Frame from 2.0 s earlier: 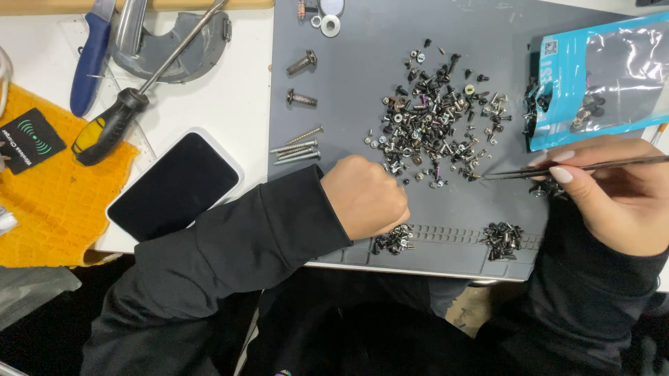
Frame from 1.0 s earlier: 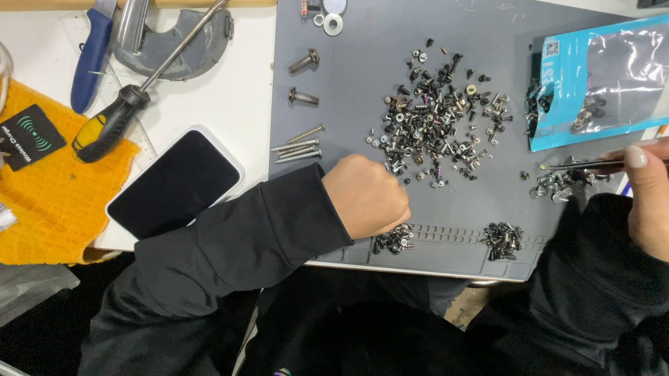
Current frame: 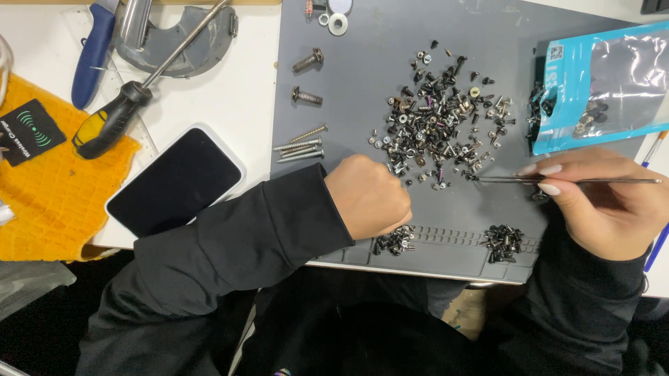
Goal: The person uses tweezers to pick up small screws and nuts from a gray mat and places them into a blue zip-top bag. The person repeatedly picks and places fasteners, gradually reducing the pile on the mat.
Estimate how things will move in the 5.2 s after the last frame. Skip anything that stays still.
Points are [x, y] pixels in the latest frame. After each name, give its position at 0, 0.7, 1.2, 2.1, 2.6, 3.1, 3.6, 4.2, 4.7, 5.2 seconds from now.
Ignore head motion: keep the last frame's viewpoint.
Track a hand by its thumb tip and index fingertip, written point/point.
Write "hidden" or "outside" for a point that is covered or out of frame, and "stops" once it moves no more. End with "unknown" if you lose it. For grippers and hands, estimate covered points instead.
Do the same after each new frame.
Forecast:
black metal tweezers: [570, 180] [617, 160] [623, 170] [569, 181] [567, 177] [564, 177] [566, 176] [565, 201] [561, 197] [560, 200]
small dark fastener: [474, 179] [526, 169] [547, 168] hidden hidden hidden hidden hidden hidden hidden
left hand: [387, 195]/[373, 217] [390, 195]/[373, 214] [387, 196]/[373, 215] [369, 203]/[375, 220] [376, 201]/[376, 219] [367, 205]/[374, 221] [375, 203]/[374, 222] [370, 202]/[372, 219] [379, 200]/[373, 216] [386, 198]/[373, 216]
right hand: [542, 177]/[552, 175] [627, 144]/[625, 150] [659, 146]/[617, 160] [531, 179]/[548, 173] [516, 171]/[542, 165] [520, 165]/[538, 166] [519, 164]/[538, 163] [528, 216]/[532, 210] [525, 213]/[535, 217] [522, 211]/[529, 212]

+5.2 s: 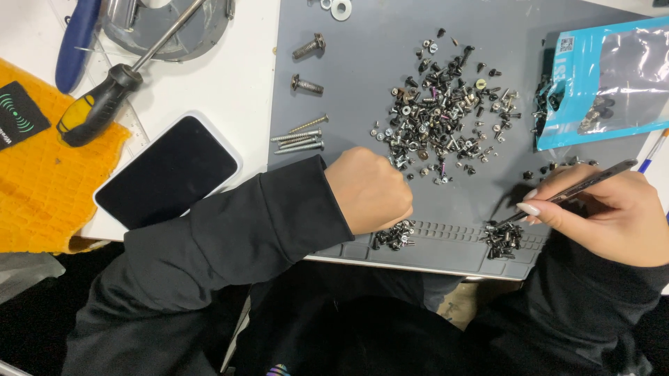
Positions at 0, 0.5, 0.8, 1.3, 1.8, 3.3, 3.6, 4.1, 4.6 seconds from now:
black metal tweezers: [566, 194] [528, 203] [534, 203] [520, 204] [513, 211] [479, 233] [579, 244] [560, 256] [552, 271]
left hand: [387, 190]/[374, 209] [376, 191]/[374, 211] [370, 196]/[375, 212] [365, 198]/[373, 216] [365, 196]/[373, 214] [400, 188]/[384, 198] [393, 186]/[378, 201] [398, 187]/[378, 199] [393, 184]/[378, 199]
right hand: [527, 206]/[533, 207] [481, 217]/[484, 209] [497, 220]/[504, 211] [487, 220]/[493, 208] [480, 231]/[481, 216] [444, 243]/[453, 231] [529, 239]/[543, 229] [522, 240]/[534, 245] [511, 249]/[528, 255]

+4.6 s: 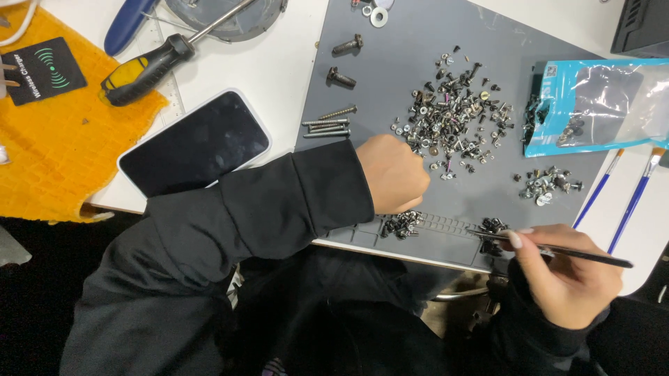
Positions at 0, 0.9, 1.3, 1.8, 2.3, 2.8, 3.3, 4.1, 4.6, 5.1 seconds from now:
black metal tweezers: [549, 248] [603, 193] [544, 171] [533, 167] [527, 166] [483, 207] [536, 187] [535, 151] [548, 149] [524, 191]
small purple screw: [448, 165] [448, 165] [448, 165] [448, 165] [449, 169] [417, 220] hidden hidden hidden hidden
left hand: [404, 178]/[392, 190] [408, 180]/[392, 191] [409, 180]/[392, 194] [393, 184]/[390, 196] [391, 184]/[393, 198] [409, 186]/[399, 193] [401, 183]/[394, 194] [394, 182]/[395, 198] [391, 184]/[391, 199] [382, 185]/[386, 199]
right hand: [514, 231]/[529, 235] [586, 196]/[588, 187] [503, 179]/[515, 169] [501, 167]/[509, 165] [498, 164]/[511, 157] [454, 219]/[461, 206] [491, 191]/[509, 181] [501, 140]/[511, 142] [528, 140]/[534, 145] [513, 204]/[506, 200]

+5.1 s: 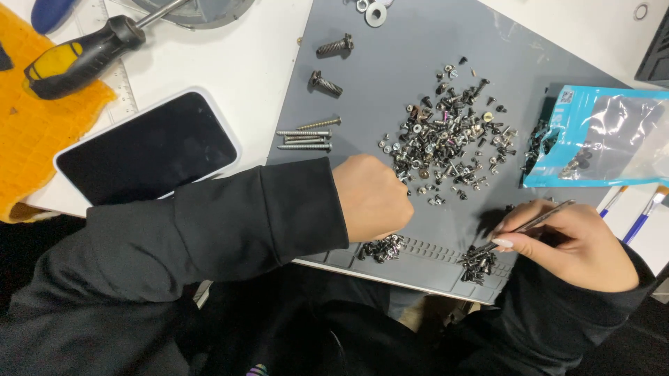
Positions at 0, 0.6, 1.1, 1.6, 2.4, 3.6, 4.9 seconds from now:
black metal tweezers: [518, 230] [521, 190] [524, 184] [578, 201] [492, 170] [666, 245] [593, 179]
left hand: [367, 202]/[368, 220] [377, 204]/[376, 219] [377, 203]/[376, 219] [393, 249]/[389, 275] [385, 250]/[379, 268] [345, 98]/[303, 149] [366, 123]/[318, 162]
right hand: [504, 244]/[498, 237] [486, 181]/[495, 181] [504, 171]/[509, 175] [568, 186]/[580, 191] [435, 174]/[450, 159] [646, 230]/[643, 232] [559, 165]/[573, 167]

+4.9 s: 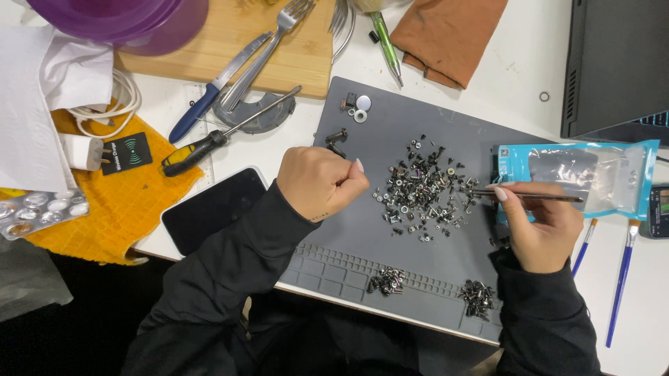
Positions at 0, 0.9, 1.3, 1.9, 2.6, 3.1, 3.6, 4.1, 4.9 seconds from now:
black metal tweezers: [525, 194] [528, 190] [528, 201] [506, 205] [508, 207] [522, 206] [502, 245] [512, 221] [490, 191]
left hand: [354, 164]/[327, 190] [372, 174]/[343, 196] [374, 175]/[344, 197] [373, 177]/[343, 196] [373, 178]/[344, 196] [374, 178]/[343, 198] [376, 180]/[345, 197] [374, 178]/[345, 198] [377, 173]/[350, 192]
right hand: [499, 187]/[509, 188] [512, 179]/[520, 184] [514, 182]/[524, 199] [495, 187]/[500, 196] [502, 186]/[505, 200] [514, 181]/[512, 201] [478, 239]/[498, 261] [500, 204]/[500, 223] [468, 190]/[465, 185]

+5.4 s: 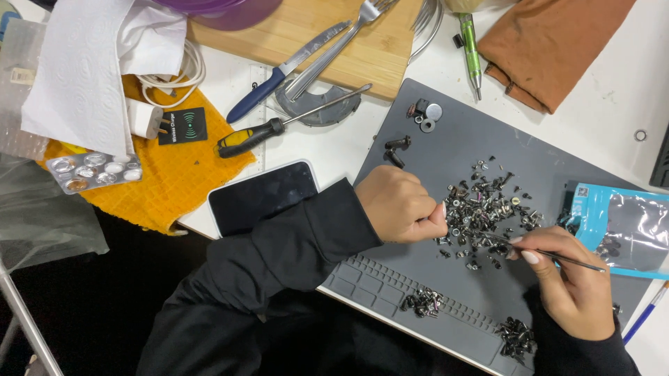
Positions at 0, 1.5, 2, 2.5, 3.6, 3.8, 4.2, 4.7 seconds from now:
black metal tweezers: [544, 253] [535, 292] [574, 270] [564, 271] [479, 297] [499, 298] [521, 271] [519, 274]
right hand: [531, 250]/[517, 247] [522, 293]/[523, 309] [562, 264]/[554, 277] [549, 266]/[546, 270] [465, 301]/[458, 301] [482, 299]/[473, 292] [509, 265]/[504, 258] [497, 262]/[490, 258]

